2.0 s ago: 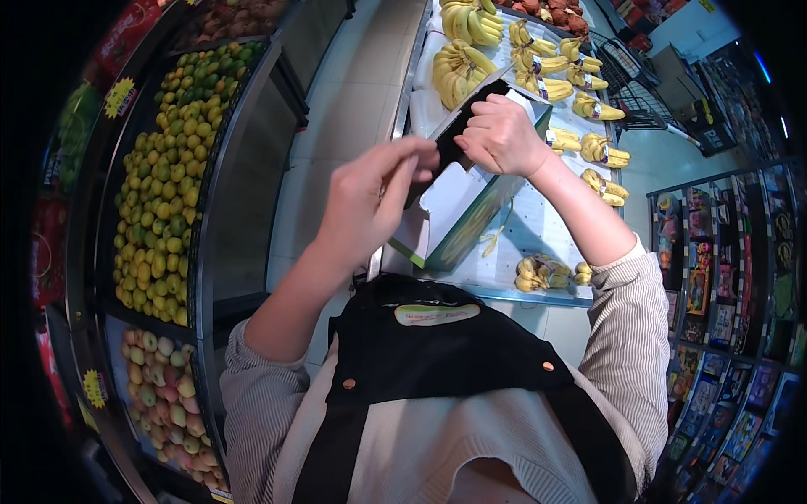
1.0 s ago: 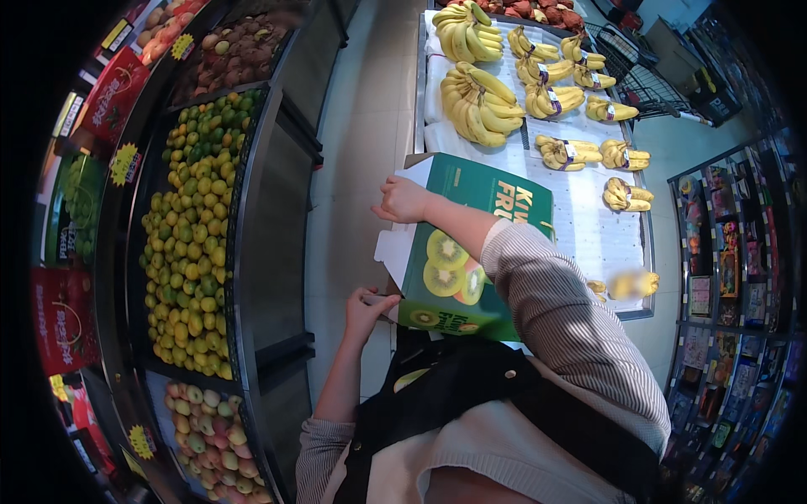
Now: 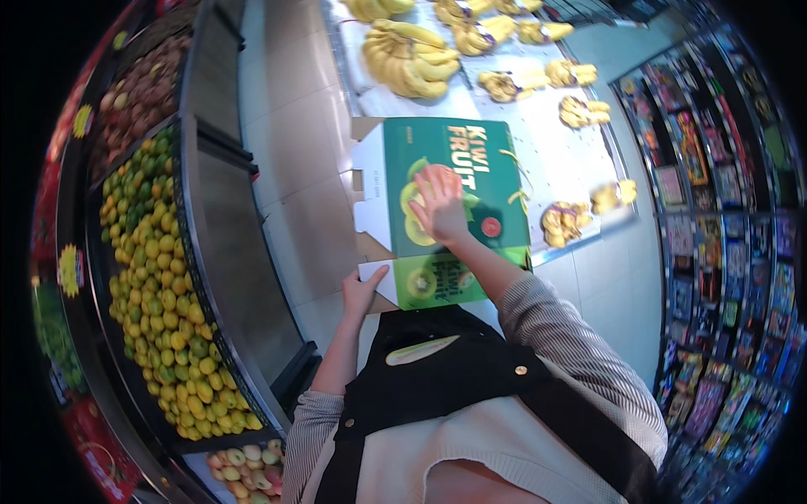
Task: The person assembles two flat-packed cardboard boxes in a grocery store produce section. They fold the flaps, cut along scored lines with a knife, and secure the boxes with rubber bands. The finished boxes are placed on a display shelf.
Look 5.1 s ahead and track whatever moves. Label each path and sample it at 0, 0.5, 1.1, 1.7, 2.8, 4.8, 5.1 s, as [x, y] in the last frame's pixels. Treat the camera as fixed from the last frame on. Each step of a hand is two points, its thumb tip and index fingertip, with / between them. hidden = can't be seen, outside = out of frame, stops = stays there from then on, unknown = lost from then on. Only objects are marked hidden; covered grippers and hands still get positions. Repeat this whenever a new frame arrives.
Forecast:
green kiwi fruit cardboard box: [448, 208] [426, 207] [433, 196] [426, 196] [428, 201] [456, 345] [456, 345]
left hand: [383, 269]/[373, 268] [343, 273]/[343, 270] [332, 266]/[331, 264] [333, 263]/[331, 262] [345, 258]/[334, 257] unknown
right hand: [410, 203]/[419, 174] [500, 206]/[486, 213] [491, 208]/[504, 198] [493, 227]/[481, 212] [507, 251]/[515, 228] [281, 305]/[259, 288] [390, 258]/[362, 189]

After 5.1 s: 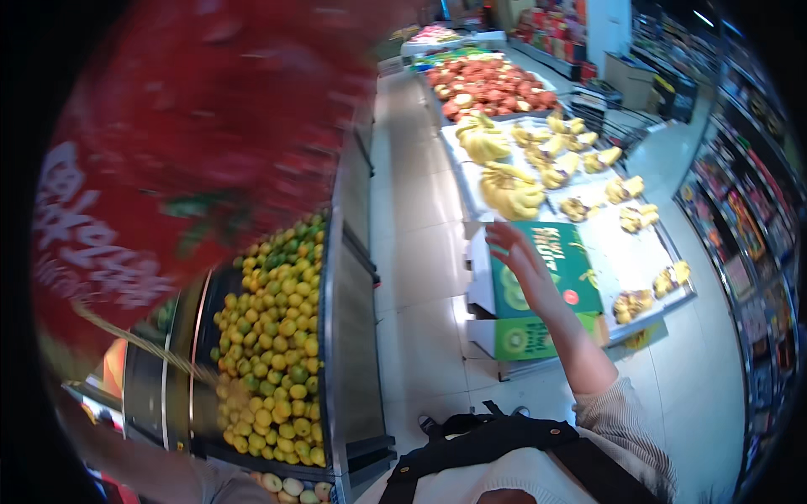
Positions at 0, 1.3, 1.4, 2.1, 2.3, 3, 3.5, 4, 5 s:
red fruit gift box with white bottom: [202, 151] [570, 240] [566, 243] [559, 245] [573, 239] [541, 224] [546, 278] [558, 277] [744, 335]
right hand: [511, 249]/[497, 223] [599, 253]/[630, 214] [598, 255]/[625, 215] [587, 289]/[587, 247] [616, 259]/[629, 222] [657, 296]/[619, 249] [629, 293]/[621, 282] [617, 282]/[599, 291] [720, 418]/[740, 409]

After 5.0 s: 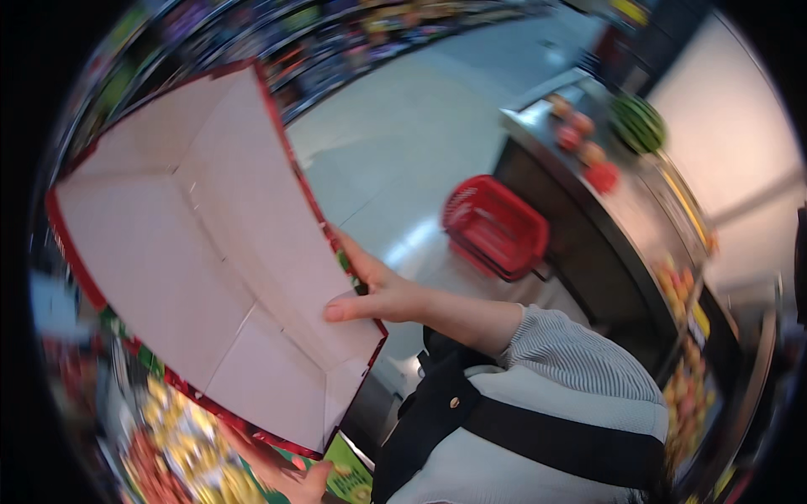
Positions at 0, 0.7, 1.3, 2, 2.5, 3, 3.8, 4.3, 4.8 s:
red fruit gift box with white bottom: [221, 258] [561, 166] [675, 205] [686, 207] [690, 204] [683, 201] [641, 217] [628, 235] [643, 233]
scissors with yellow and orange handles: hidden [709, 250] [709, 250] [709, 250] [709, 250] [709, 247] [724, 247] [695, 225] [690, 237]
left hand: [323, 462]/[214, 418] [486, 220]/[459, 182] [647, 207]/[635, 184] [679, 206]/[665, 178] [682, 200]/[669, 175] [675, 194]/[666, 170] [647, 209]/[622, 179] [633, 227]/[612, 198] [654, 211]/[628, 194]
right hand: [327, 323]/[310, 223] [578, 231]/[611, 205] [679, 235]/[692, 234] [693, 239]/[692, 231] [688, 231]/[692, 217] [706, 251]/[710, 250] [738, 250]/[736, 250] [718, 229]/[713, 224] [710, 238]/[705, 233]

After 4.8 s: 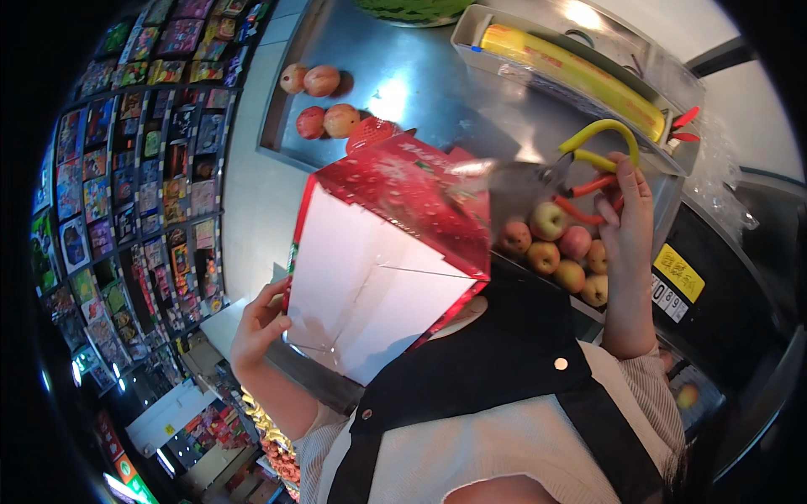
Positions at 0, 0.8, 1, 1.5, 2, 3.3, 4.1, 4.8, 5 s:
red fruit gift box with white bottom: [391, 255] [395, 256] [399, 258] [404, 266] [404, 265] [398, 276] [402, 270] [409, 267] [408, 266]
scissors with yellow and orange handles: [567, 174] [696, 162] [696, 178] stops
left hand: [287, 321]/[284, 279] [313, 281]/[308, 266] [320, 286]/[313, 269] [327, 299]/[319, 270] [330, 300]/[321, 267] [346, 268]/[332, 249] [353, 254]/[333, 231] stops
right hand: [636, 164]/[616, 153] [716, 153]/[722, 152] [605, 136]/[601, 119] [420, 203]/[417, 200] [426, 212]/[429, 206] [482, 244]/[482, 240] [472, 238]/[479, 225] [485, 165]/[486, 158] [479, 162]/[470, 145]

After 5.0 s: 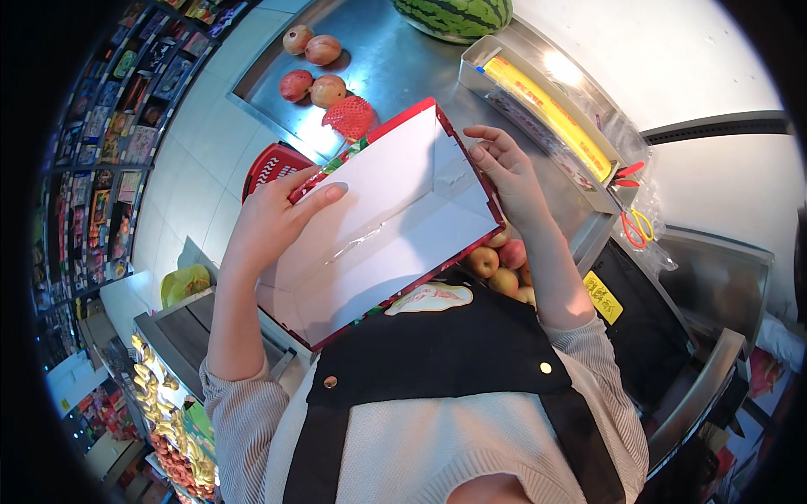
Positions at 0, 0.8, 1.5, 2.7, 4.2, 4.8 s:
red fruit gift box with white bottom: [381, 224] [366, 234] [359, 262] [134, 208] [74, 286] [72, 317]
left hand: [343, 191]/[311, 174] [343, 239]/[313, 172] [296, 315]/[275, 241] [142, 262]/[129, 250] [76, 291]/[79, 307] [74, 322]/[76, 334]
right hand: [473, 147]/[464, 135] [441, 199]/[458, 137] [450, 221]/[423, 236] [149, 176]/[167, 158] [72, 273]/[76, 271] [69, 302]/[72, 301]

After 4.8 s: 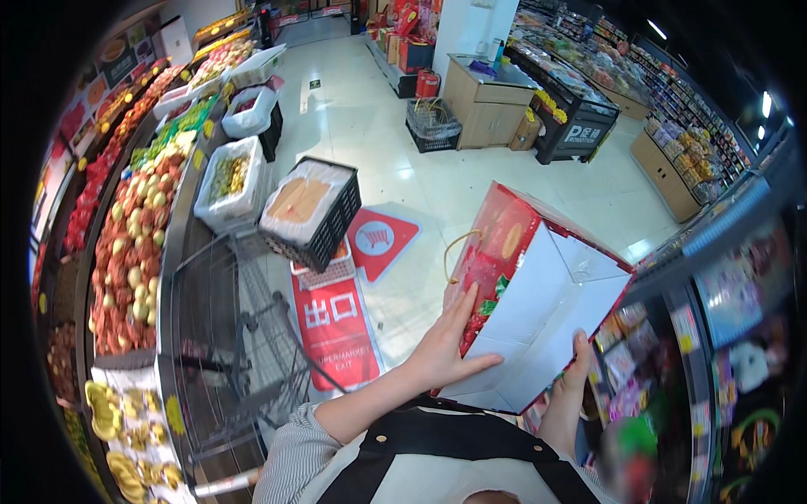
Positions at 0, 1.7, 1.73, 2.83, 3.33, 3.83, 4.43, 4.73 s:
red fruit gift box with white bottom: [536, 300] [534, 69] [533, 68] [493, 41] [486, 42] [490, 40] stops
knife with pale handle: hidden [466, 56] [466, 56] [466, 56] [456, 77] [471, 28] [490, 30] [489, 29]
left hand: [499, 360]/[473, 283] [511, 68]/[510, 65] [510, 67]/[510, 64] [476, 38]/[463, 34] stops
right hand: [576, 335]/[570, 313] [566, 70]/[572, 83] [565, 66]/[572, 80] [475, 42]/[474, 53] [462, 75]/[458, 74] [472, 28]/[469, 27] [492, 27]/[489, 27] [490, 25]/[488, 27]

